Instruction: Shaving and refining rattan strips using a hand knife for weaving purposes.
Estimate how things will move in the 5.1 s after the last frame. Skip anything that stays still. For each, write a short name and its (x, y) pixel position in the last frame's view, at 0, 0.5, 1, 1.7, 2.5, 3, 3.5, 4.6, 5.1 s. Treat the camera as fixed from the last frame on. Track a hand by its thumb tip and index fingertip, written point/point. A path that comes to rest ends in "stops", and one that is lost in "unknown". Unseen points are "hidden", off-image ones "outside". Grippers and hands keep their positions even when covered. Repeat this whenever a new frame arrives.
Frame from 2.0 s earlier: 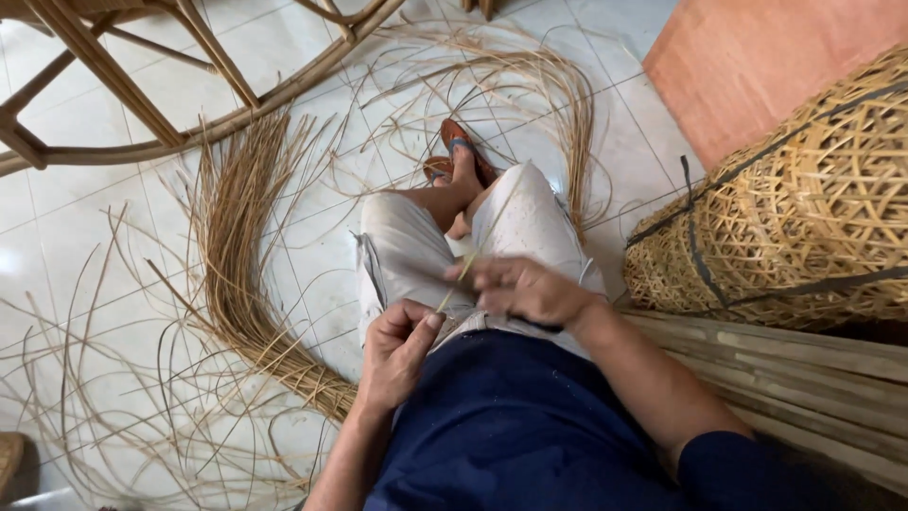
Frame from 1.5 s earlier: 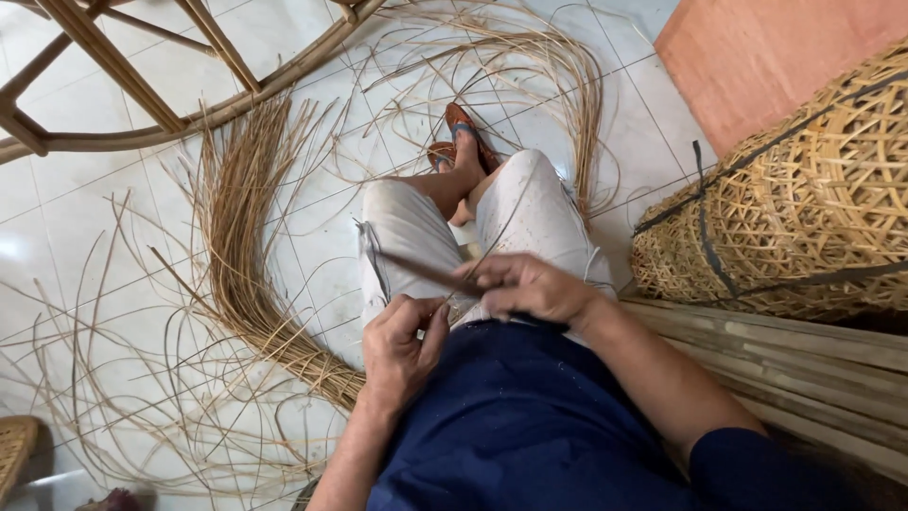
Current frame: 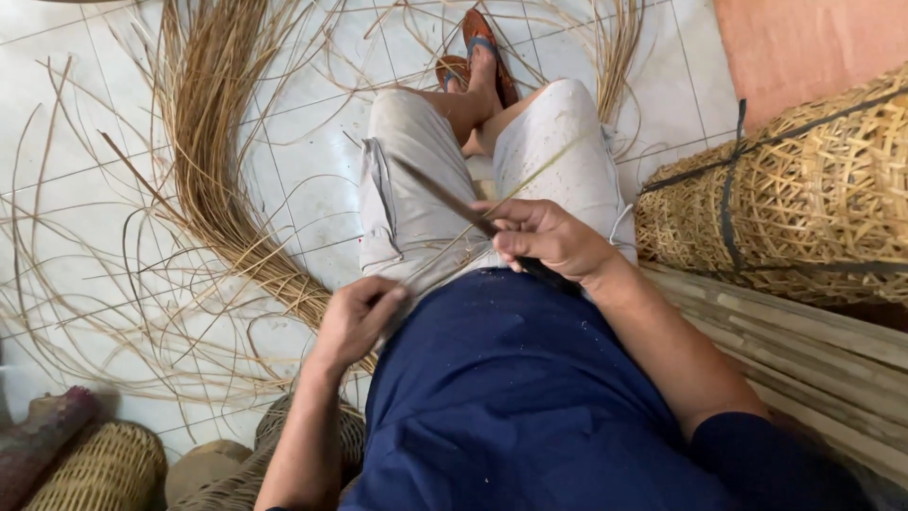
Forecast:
black-handled knife: (484, 224) (510, 233) (544, 222) (561, 202) (535, 191) (520, 216) (483, 238) (470, 243) (463, 239)
thin rattan strip: (499, 203) (464, 221) (517, 212) (520, 196) (510, 179) (489, 210) stops
left hand: (405, 292)/(407, 293) (245, 287)/(214, 291) (460, 253)/(465, 226) (459, 268)/(460, 276) (451, 261)/(456, 276) (453, 261)/(453, 266) (453, 259)/(451, 278) (458, 251)/(458, 269) (462, 248)/(470, 247)
right hand: (495, 245)/(470, 212) (510, 236)/(473, 198) (545, 228)/(510, 192) (549, 198)/(520, 160) (535, 190)/(511, 164) (514, 222)/(487, 192) (496, 253)/(457, 219) (484, 258)/(454, 216) (475, 257)/(447, 218)

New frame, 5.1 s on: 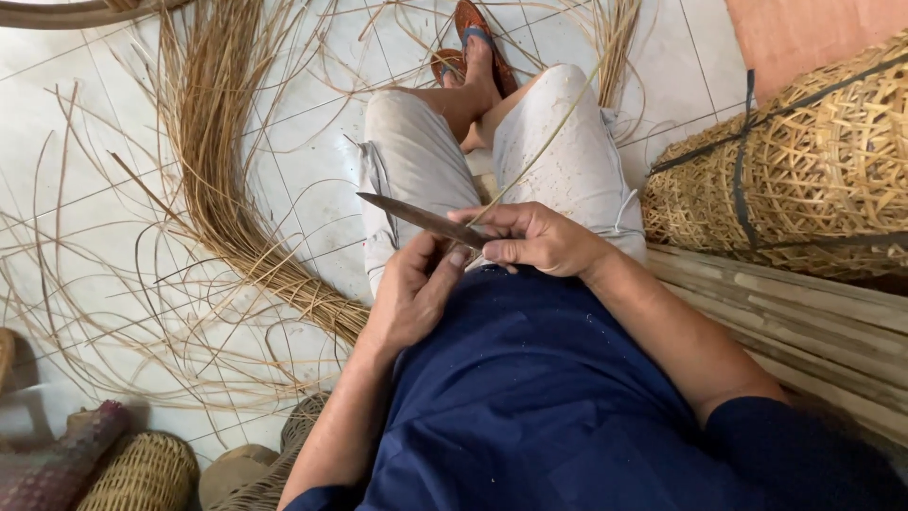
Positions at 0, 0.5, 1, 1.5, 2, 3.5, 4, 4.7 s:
black-handled knife: (465, 236) (462, 240) (461, 240) (479, 212) (462, 250) (515, 181) (461, 245) (521, 193)
thin rattan strip: (490, 207) (477, 211) (480, 208) (489, 192) (496, 220) (514, 169) (579, 197) (509, 165)
left hand: (464, 245)/(472, 243) (468, 246)/(461, 262) (475, 240)/(479, 252) (462, 242)/(468, 241) (457, 245)/(463, 246) (429, 239)/(426, 225) (448, 237)/(448, 259) (387, 277)/(384, 253)
right hand: (478, 254)/(447, 215) (479, 258)/(453, 208) (471, 257)/(440, 201) (494, 232)/(465, 194) (482, 267)/(452, 236) (520, 192)/(497, 171) (473, 261)/(443, 224) (517, 203)/(500, 168)

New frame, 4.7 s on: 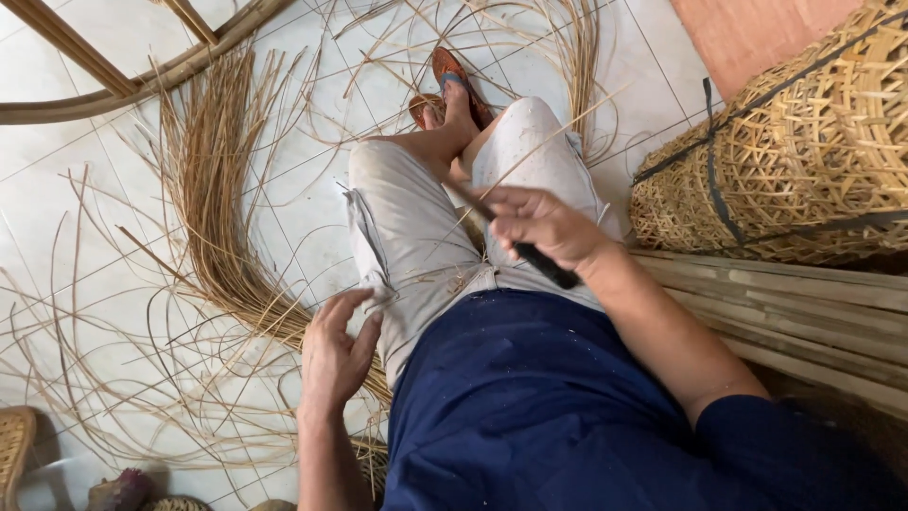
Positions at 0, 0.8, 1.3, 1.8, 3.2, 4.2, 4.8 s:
black-handled knife: (497, 221) (451, 256) (460, 244) (443, 260) (486, 223) (491, 256) (451, 268)
thin rattan strip: (482, 197) (471, 216) (475, 216) (468, 231) (472, 210) (479, 220) (471, 231)
left hand: (380, 316)/(375, 293) (447, 263)/(448, 266) (440, 268)/(452, 260) (440, 272)/(441, 273) (449, 273)/(451, 272) (448, 272)/(451, 274) (438, 280)/(439, 288)
right hand: (494, 232)/(474, 201) (462, 269)/(436, 234) (476, 263)/(447, 224) (461, 274)/(425, 245) (489, 236)/(460, 195) (488, 257)/(458, 226) (475, 283)/(440, 254)

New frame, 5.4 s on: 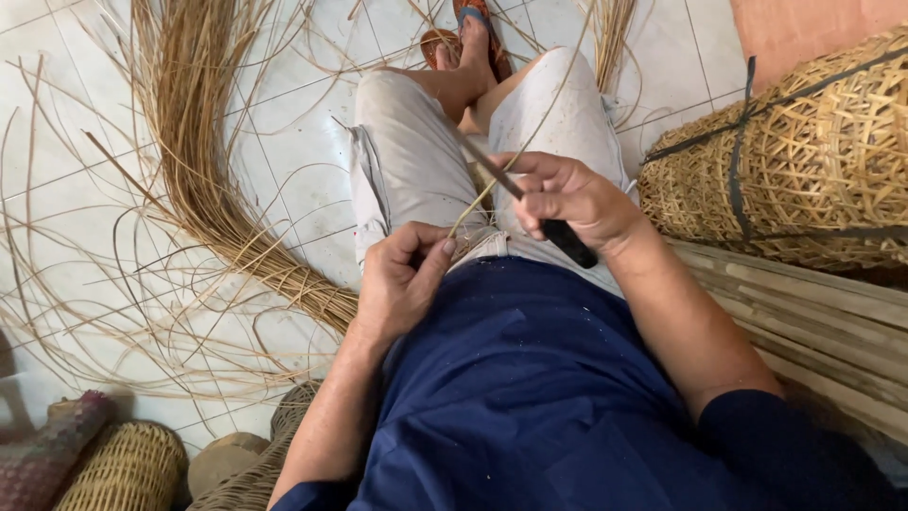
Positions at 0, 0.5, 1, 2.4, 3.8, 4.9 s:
black-handled knife: (511, 187) (506, 188) (461, 215) (481, 218) (496, 220) (500, 179)
thin rattan strip: (504, 169) (507, 173) (479, 187) (498, 177) (504, 201) (491, 178)
left hand: (450, 242)/(452, 241) (457, 250)/(463, 241) (475, 224)/(476, 223) (497, 225)/(497, 231) (492, 234)/(493, 233) (449, 253)/(458, 244)
right hand: (524, 206)/(492, 160) (514, 211)/(490, 172) (481, 237)/(455, 192) (494, 239)/(468, 173) (504, 241)/(479, 198) (508, 200)/(488, 154)

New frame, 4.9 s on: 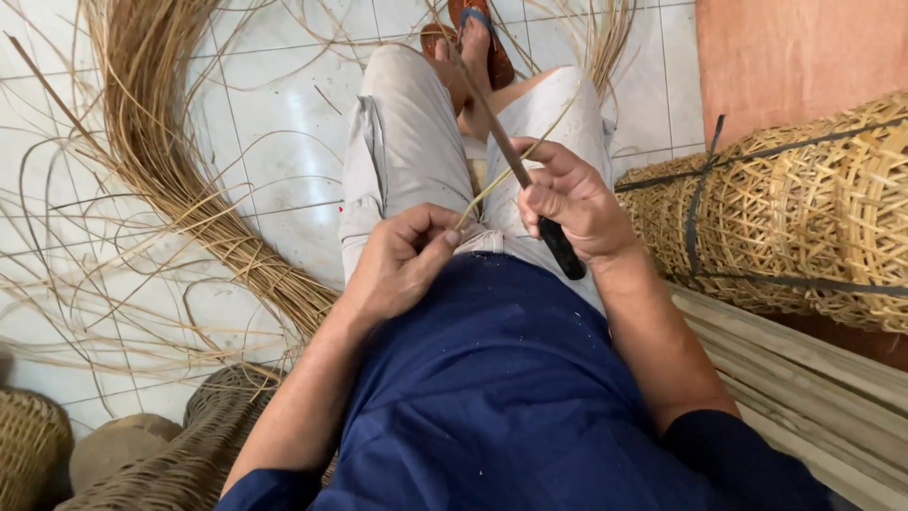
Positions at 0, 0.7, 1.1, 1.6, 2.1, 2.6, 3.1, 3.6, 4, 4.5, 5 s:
black-handled knife: (518, 170) (472, 205) (470, 205) (496, 190) (493, 204) (514, 205) (539, 209) (474, 225) (472, 232) (498, 216) (520, 216)
thin rattan strip: (511, 168) (497, 177) (489, 175) (508, 175) (506, 177) (514, 179) (495, 160) (496, 184) (507, 196) (514, 186) (516, 175)
left hand: (455, 235)/(464, 229) (499, 211)/(499, 223) (486, 209)/(487, 220) (478, 216)/(486, 199) (459, 230)/(461, 237) (469, 227)/(471, 227) (441, 225)/(446, 224) (457, 235)/(463, 240) (464, 231)/(468, 239) (466, 227)/(470, 229) (462, 235)/(464, 244)
right hand: (523, 193)/(510, 144) (484, 233)/(472, 174) (480, 229)/(467, 164) (503, 219)/(489, 168) (502, 224)/(476, 168) (519, 221)/(493, 158) (530, 214)/(503, 162) (490, 245)/(459, 202) (487, 255)/(456, 204) (508, 237)/(477, 186) (518, 225)/(504, 195)

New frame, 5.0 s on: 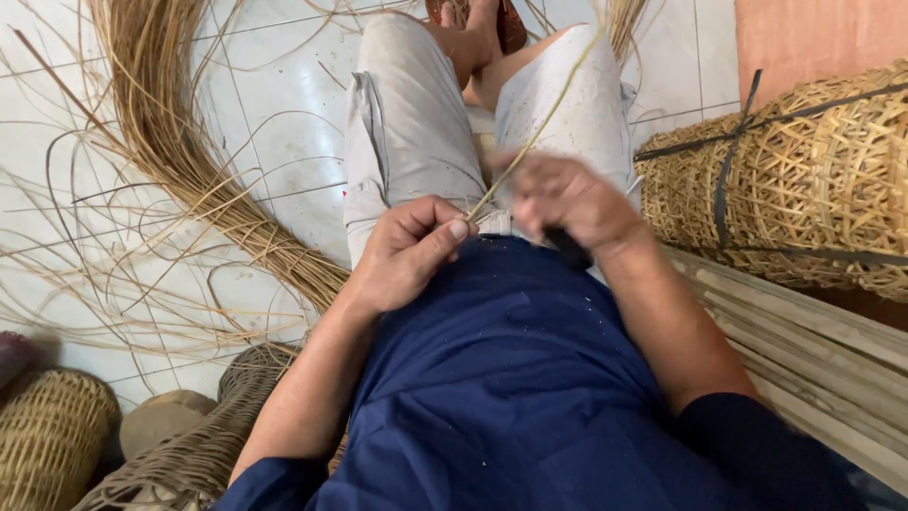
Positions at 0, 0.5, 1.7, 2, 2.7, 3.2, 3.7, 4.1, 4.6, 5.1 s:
black-handled knife: (525, 202) (536, 188) (499, 183) (473, 195) (480, 190) (474, 191) (482, 197) (488, 204) (487, 186) (572, 185)
thin rattan strip: (519, 158) (530, 160) (542, 167) (522, 165) (501, 156) (506, 152) (519, 138) (523, 163) (514, 162) (559, 144)
left hand: (464, 223)/(467, 232) (474, 221)/(473, 219) (473, 239)/(470, 226) (519, 206)/(513, 220) (477, 197)/(494, 206) (495, 195)/(499, 207) (506, 203)/(503, 217) (516, 217)/(510, 226) (497, 207)/(501, 217) (497, 211)/(501, 217)
right hand: (523, 210)/(507, 180) (520, 202)/(491, 147) (516, 217)/(494, 171) (487, 221)/(463, 161) (495, 215)/(479, 146) (490, 223)/(475, 150) (496, 225)/(483, 150) (497, 228)/(479, 157) (500, 213)/(488, 158) (578, 174)/(552, 131)

